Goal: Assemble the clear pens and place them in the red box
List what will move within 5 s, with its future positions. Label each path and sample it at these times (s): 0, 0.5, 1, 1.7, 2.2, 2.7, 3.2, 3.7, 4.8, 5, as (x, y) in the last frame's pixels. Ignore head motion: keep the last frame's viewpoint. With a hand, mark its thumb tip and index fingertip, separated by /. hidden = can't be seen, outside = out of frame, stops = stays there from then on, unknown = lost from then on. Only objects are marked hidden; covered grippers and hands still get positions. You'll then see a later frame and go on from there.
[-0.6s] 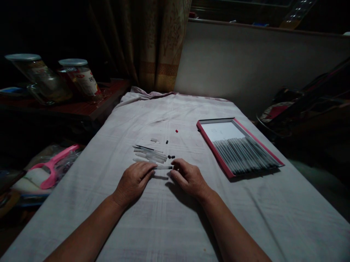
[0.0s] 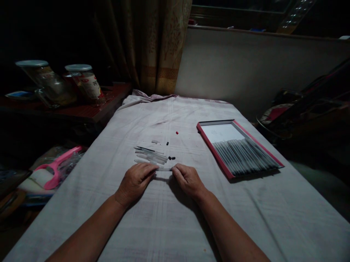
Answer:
clear pen with black end: (162, 169) (162, 169) (173, 171) (188, 162) (196, 156) (187, 165) (181, 176) (181, 176) (263, 151) (265, 148)
clear pen cap: (155, 141) (155, 141) (155, 141) (159, 143) (163, 144) (168, 164) (171, 176) (170, 176) hidden hidden
left hand: (155, 173)/(158, 168) (155, 174)/(159, 169) (165, 176)/(171, 171) (172, 151)/(173, 147) (163, 147)/(162, 146) (173, 168)/(167, 165) (173, 179)/(172, 177) (173, 180)/(172, 178) (179, 171)/(173, 167) (177, 167)/(170, 168)
right hand: (173, 169)/(174, 179) (173, 169)/(177, 181) (183, 167)/(182, 177) (201, 161)/(198, 164) (210, 159)/(206, 158) (203, 165)/(199, 165) (194, 177)/(190, 179) (192, 177)/(187, 181) (262, 153)/(260, 152) (266, 151)/(262, 148)

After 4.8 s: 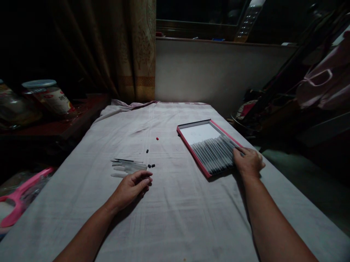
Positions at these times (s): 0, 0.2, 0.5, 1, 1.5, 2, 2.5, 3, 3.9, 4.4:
clear pen barrel: hidden hidden hidden hidden (119, 162) (121, 158) (127, 161) (128, 163) (138, 168) (136, 166)
black ink refill: hidden hidden hidden hidden hidden (134, 163) (140, 168) (154, 160) (146, 167) hidden
left hand: (154, 181)/(152, 176) (151, 177)/(148, 178) (116, 160)/(119, 168) (123, 166)/(127, 160) (130, 170)/(133, 164) (116, 164)/(121, 158) (119, 167)/(126, 160) (121, 167)/(127, 162) (131, 173)/(138, 166) (132, 172)/(136, 165)
right hand: (235, 149)/(234, 148) (236, 147)/(234, 144) (181, 153)/(176, 152) (144, 170)/(145, 169) (145, 174)/(146, 172) (149, 162)/(147, 162) (155, 163)/(154, 164) (167, 159)/(171, 157) (157, 165)/(157, 163) (156, 169)/(154, 168)

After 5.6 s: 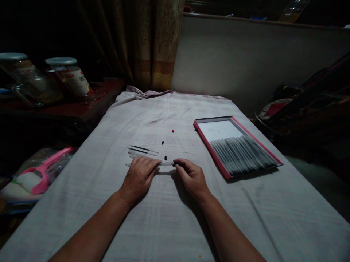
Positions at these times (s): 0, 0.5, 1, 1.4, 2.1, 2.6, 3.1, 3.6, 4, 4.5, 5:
clear pen barrel: (162, 164) (163, 165) (163, 166) (163, 166) (163, 166) (164, 166) (164, 164) (175, 157) (174, 158) (185, 154) (175, 160)
clear pen cap: hidden hidden hidden hidden hidden hidden hidden hidden hidden (132, 158) (149, 159)
left hand: (157, 168)/(161, 163) (158, 170)/(163, 164) (158, 170)/(162, 165) (158, 170)/(163, 165) (158, 170)/(162, 165) (159, 171)/(163, 166) (151, 164)/(154, 159) (144, 167)/(144, 164) (145, 166)/(144, 166) (133, 160)/(133, 157) (147, 164)/(147, 162)
right hand: (177, 166)/(173, 163) (176, 166)/(172, 169) (176, 166)/(174, 169) (175, 169)/(173, 163) (176, 168)/(174, 167) (175, 169)/(173, 170) (178, 166)/(175, 164) (186, 159)/(184, 160) (185, 160)/(183, 160) (193, 154)/(196, 156) (189, 156)/(190, 158)

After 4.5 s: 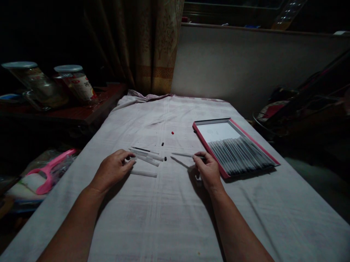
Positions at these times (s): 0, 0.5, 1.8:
clear pen barrel: (184, 155) (175, 160) (169, 174)
clear pen cap: (133, 159) (150, 160) (160, 174)
left hand: (135, 161)/(135, 158) (147, 164)/(147, 162) (159, 176)/(164, 174)
right hand: (192, 155)/(195, 156) (188, 156)/(189, 158) (177, 178)/(176, 184)

